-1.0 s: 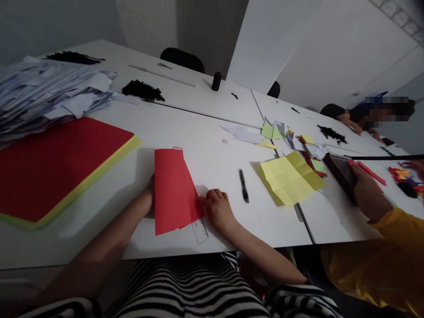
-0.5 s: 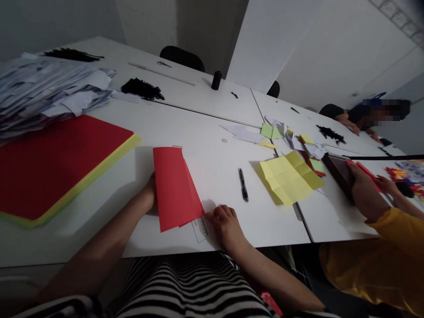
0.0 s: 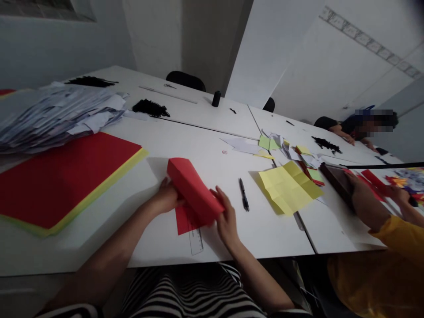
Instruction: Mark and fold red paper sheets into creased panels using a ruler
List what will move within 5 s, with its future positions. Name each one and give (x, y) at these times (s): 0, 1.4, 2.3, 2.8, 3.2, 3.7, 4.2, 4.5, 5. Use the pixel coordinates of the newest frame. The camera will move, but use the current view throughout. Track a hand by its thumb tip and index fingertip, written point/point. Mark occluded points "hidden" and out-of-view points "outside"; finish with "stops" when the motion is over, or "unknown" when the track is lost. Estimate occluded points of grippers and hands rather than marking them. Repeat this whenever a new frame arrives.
creased red paper sheet: (193, 194) (195, 205) (189, 208) stops
clear plastic ruler: hidden (185, 206) (193, 205) stops
right hand: (214, 206)/(216, 190) (226, 175)/(223, 177) (204, 185)/(204, 177) stops

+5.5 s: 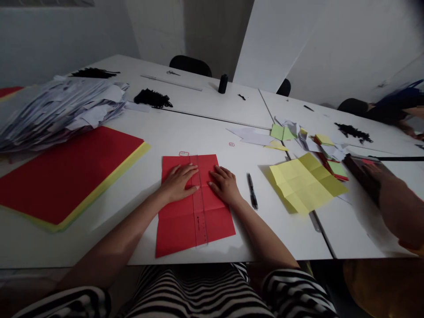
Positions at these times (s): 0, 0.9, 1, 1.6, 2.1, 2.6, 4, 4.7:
right hand: (210, 183)/(210, 172) (211, 183)/(212, 172) (211, 183)/(212, 172) (212, 183)/(212, 172) (212, 183)/(212, 172) (211, 183)/(211, 172) (227, 174)/(226, 166) (223, 184)/(216, 176)

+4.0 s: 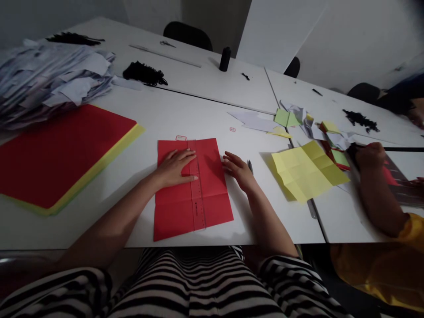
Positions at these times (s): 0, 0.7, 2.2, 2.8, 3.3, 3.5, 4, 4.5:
creased red paper sheet: (191, 188) (193, 188) (192, 188) (184, 190) stops
left hand: (197, 178)/(197, 157) (197, 178)/(197, 157) (195, 180)/(196, 158) (189, 172)/(195, 167) (186, 169)/(194, 164) (186, 169)/(195, 165) (188, 174)/(193, 168) (187, 172)/(192, 170)
right hand: (225, 160)/(225, 152) (220, 171)/(213, 163) (209, 179)/(200, 166) (202, 178)/(192, 165) (206, 207)/(196, 198) (210, 223)/(198, 211) (217, 239)/(203, 228) (204, 190)/(200, 191)

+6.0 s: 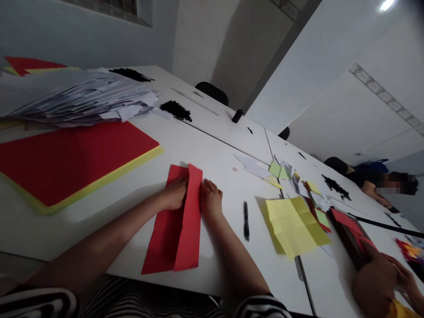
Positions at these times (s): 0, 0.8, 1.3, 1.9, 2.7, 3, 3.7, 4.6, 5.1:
creased red paper sheet: (182, 219) (181, 219) (183, 218) (186, 217) (191, 221) (199, 224) (205, 220) (207, 217) (207, 216)
clear plastic ruler: hidden hidden hidden hidden hidden (201, 225) (192, 218) (192, 214) (193, 213)
left hand: (191, 196)/(199, 192) (184, 197)/(197, 189) (188, 197)/(198, 190) (188, 198)/(199, 190) (194, 208)/(205, 197) (199, 207)/(209, 198) (195, 208)/(199, 193) (195, 207)/(197, 187) (196, 207)/(198, 187)
right hand: (204, 190)/(200, 182) (206, 183)/(202, 180) (205, 221)/(200, 215) (208, 281)/(198, 273) (218, 190)/(219, 183) (220, 197)/(218, 188) (228, 197)/(223, 197) stops

